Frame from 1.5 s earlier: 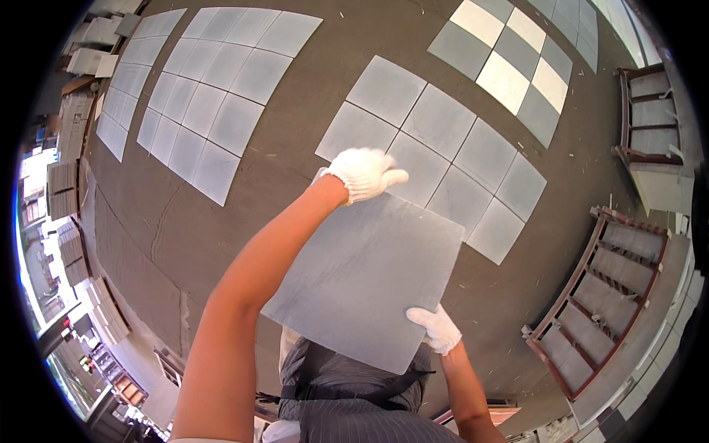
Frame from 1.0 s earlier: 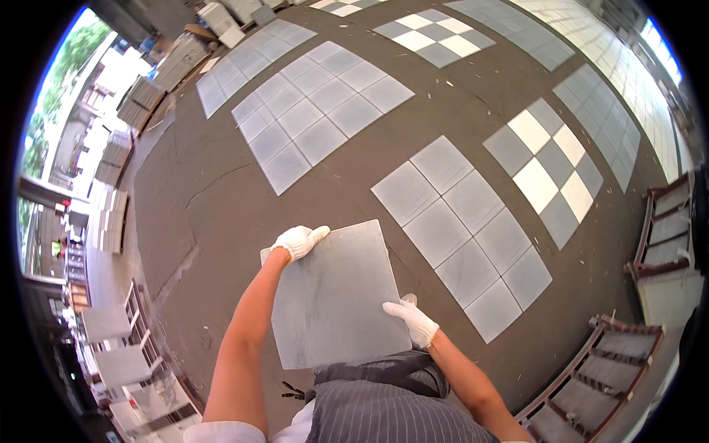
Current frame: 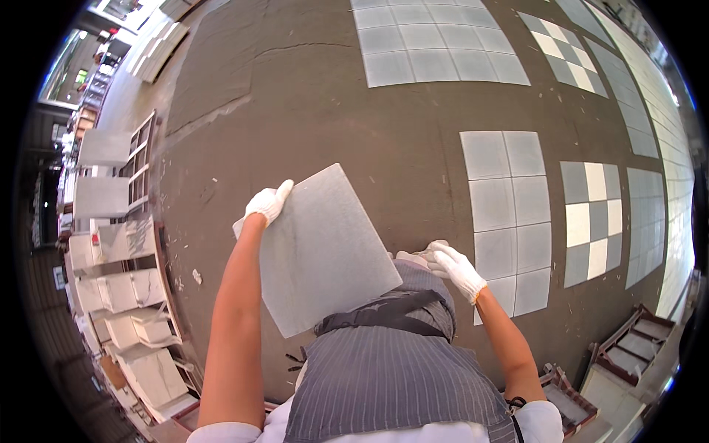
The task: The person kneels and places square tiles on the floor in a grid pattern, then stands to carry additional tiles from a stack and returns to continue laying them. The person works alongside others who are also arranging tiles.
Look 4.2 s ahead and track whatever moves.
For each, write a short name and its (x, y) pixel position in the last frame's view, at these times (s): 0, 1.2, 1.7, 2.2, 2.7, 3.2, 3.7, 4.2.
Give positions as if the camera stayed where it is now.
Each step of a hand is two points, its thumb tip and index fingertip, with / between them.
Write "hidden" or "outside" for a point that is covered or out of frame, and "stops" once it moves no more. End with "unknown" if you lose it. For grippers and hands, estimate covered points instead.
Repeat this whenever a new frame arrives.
gray square stone tile: (318, 249) (271, 155) (229, 101) (222, 68) (199, 48) (189, 30) (179, 25) (167, 27)
left hand: (289, 183)/(277, 200) (218, 138)/(222, 161) (202, 83)/(203, 103) (199, 59)/(200, 76) (179, 50)/(182, 64) (176, 31)/(178, 41) (162, 35)/(165, 43) (154, 33)/(156, 39)
right hand: (435, 254)/(431, 247) (290, 115)/(296, 131) (245, 71)/(254, 85) (233, 42)/(244, 55) (216, 25)/(221, 34) (202, 12)/(207, 19) (187, 8)/(192, 14) (176, 13)/(180, 18)

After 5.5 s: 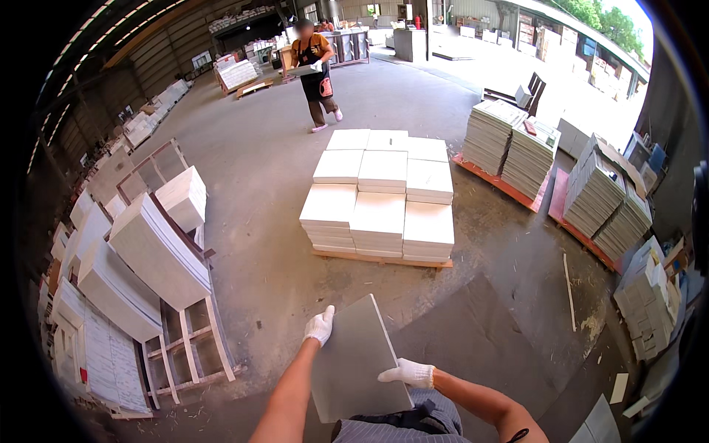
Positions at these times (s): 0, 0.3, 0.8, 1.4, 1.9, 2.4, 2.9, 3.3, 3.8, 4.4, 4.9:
gray square stone tile: (354, 360) (411, 322) (517, 278) (563, 230) (556, 174) (515, 123) (479, 106) (474, 98) (484, 86) (465, 86) (439, 75)
left hand: (332, 309)/(330, 320) (375, 306)/(369, 306) (350, 339)/(343, 346) (420, 256)/(411, 265) (468, 202)/(464, 211) (480, 201)/(477, 210) (471, 166)/(470, 171) (478, 165)/(478, 172) (457, 138)/(457, 144) (431, 146)/(430, 150) (398, 130)/(399, 134)
right hand: (380, 378)/(376, 376) (427, 335)/(424, 333) (525, 287)/(522, 288) (570, 228)/(567, 236) (564, 176)/(562, 179) (520, 119)/(518, 125) (481, 97)/(479, 103) (476, 88)/(475, 93) (490, 80)/(489, 85) (473, 84)/(472, 87) (447, 72)/(446, 75)

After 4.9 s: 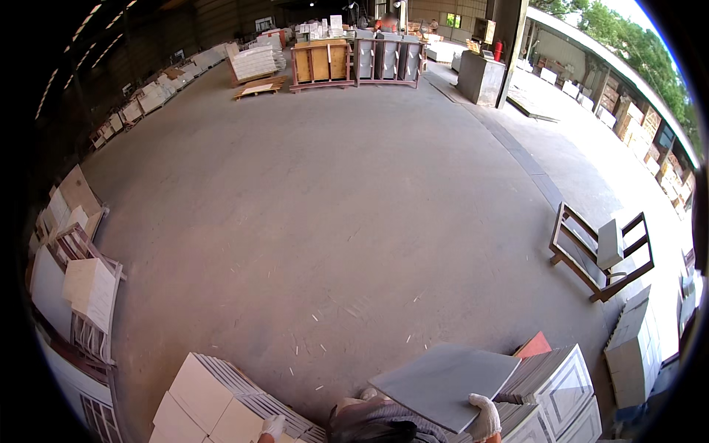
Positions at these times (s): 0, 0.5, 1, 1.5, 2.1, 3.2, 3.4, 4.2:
gray square stone tile: (449, 380) (476, 321) (474, 225) (457, 174) (450, 127) (462, 97) (458, 88) (453, 74)
left hand: (287, 414)/(290, 416) (298, 376)/(299, 379) (332, 346)/(333, 350) (331, 251)/(330, 255) (357, 188)/(356, 194) (402, 107)/(401, 111) (401, 106)/(401, 109) (405, 86)/(405, 89)
right hand: (476, 393)/(470, 389) (490, 333)/(487, 334) (486, 234)/(481, 238) (467, 177)/(465, 180) (455, 128)/(453, 130) (465, 97)/(464, 99) (461, 88)/(460, 90) (454, 73)/(453, 75)

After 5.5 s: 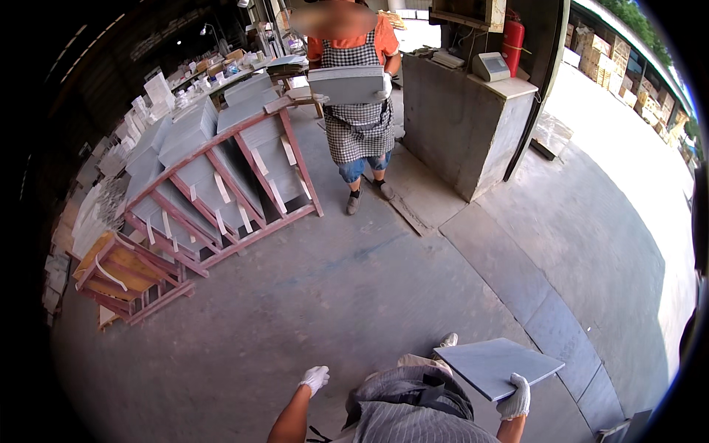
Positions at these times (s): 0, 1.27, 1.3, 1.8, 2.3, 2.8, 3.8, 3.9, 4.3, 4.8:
gray square stone tile: (498, 364) (460, 136) (453, 132) (416, 103) (367, 75) (343, 70) (308, 56) (304, 56) (294, 55) (284, 55)
left hand: (327, 368)/(328, 371) (372, 316)/(374, 322) (370, 310)/(373, 316) (375, 220)/(380, 227) (338, 161)/(343, 166) (328, 99)/(329, 105) (297, 77)/(301, 83) (294, 73)/(297, 78) (284, 65)/(286, 70) (274, 63)/(274, 68)
right hand: (514, 375)/(511, 373) (472, 159)/(469, 164) (469, 154)/(466, 160) (425, 122)/(424, 128) (378, 90)/(376, 95) (351, 71)/(350, 75) (319, 52)/(319, 55) (317, 51)/(318, 54) (309, 50)/(309, 54) (300, 60)/(302, 63)

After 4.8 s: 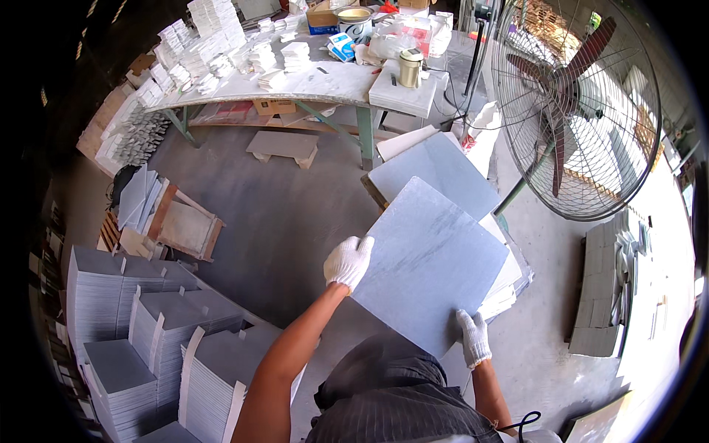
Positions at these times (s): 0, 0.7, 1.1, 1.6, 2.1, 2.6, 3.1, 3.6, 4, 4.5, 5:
gray square stone tile: (427, 264) (436, 184) (397, 193) (397, 193) hidden hidden hidden hidden hidden hidden hidden
gray square stone tile: (172, 434) (172, 434) (172, 434) (172, 434) (172, 434) (172, 434) outside outside (189, 435) (189, 434) (215, 395)
left hand: (369, 239)/(360, 252) (416, 176)/(410, 177) (353, 275)/(349, 273) (257, 405)/(260, 405) outside outside outside outside outside outside (229, 430)/(246, 435)
right hand: (460, 312)/(461, 312) (461, 237)/(463, 247) (452, 205)/(462, 219) (260, 338)/(266, 336) (221, 434)/(223, 429) (194, 383)/(201, 382) (159, 398)/(164, 395) (145, 438)/(131, 425) (158, 415)/(156, 416) (150, 412)/(152, 399) (184, 389)/(184, 371)

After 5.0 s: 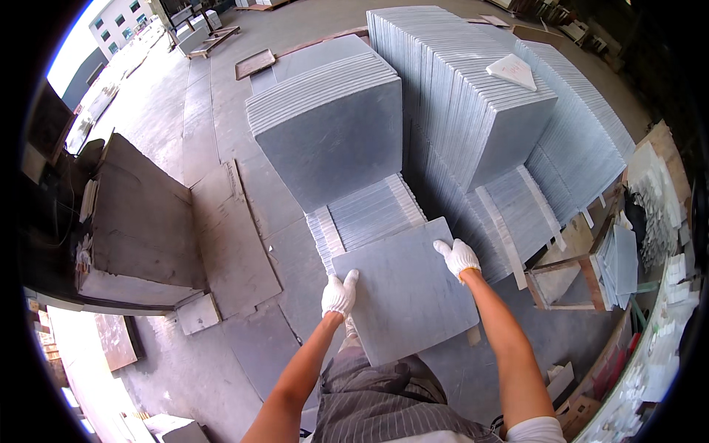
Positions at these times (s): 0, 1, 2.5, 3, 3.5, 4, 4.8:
gray square stone tile: (335, 142) (335, 142) (354, 187) (344, 170) (346, 169) (351, 177) (367, 214)
gray square stone tile: hidden hidden (331, 132) (331, 132) (333, 131) (349, 171) (366, 204)
left hand: (353, 274)/(337, 276) (255, 127)/(250, 141) (257, 124)/(249, 138) (257, 128)/(249, 137) (260, 132)/(256, 134) (280, 188)/(281, 184) (255, 119)/(250, 133)
right hand: (436, 242)/(453, 249) (388, 72)/(410, 73) (438, 135)/(438, 127) (423, 110)/(425, 103) (423, 106)/(426, 102) (430, 117)/(433, 112) (450, 156)/(448, 149)

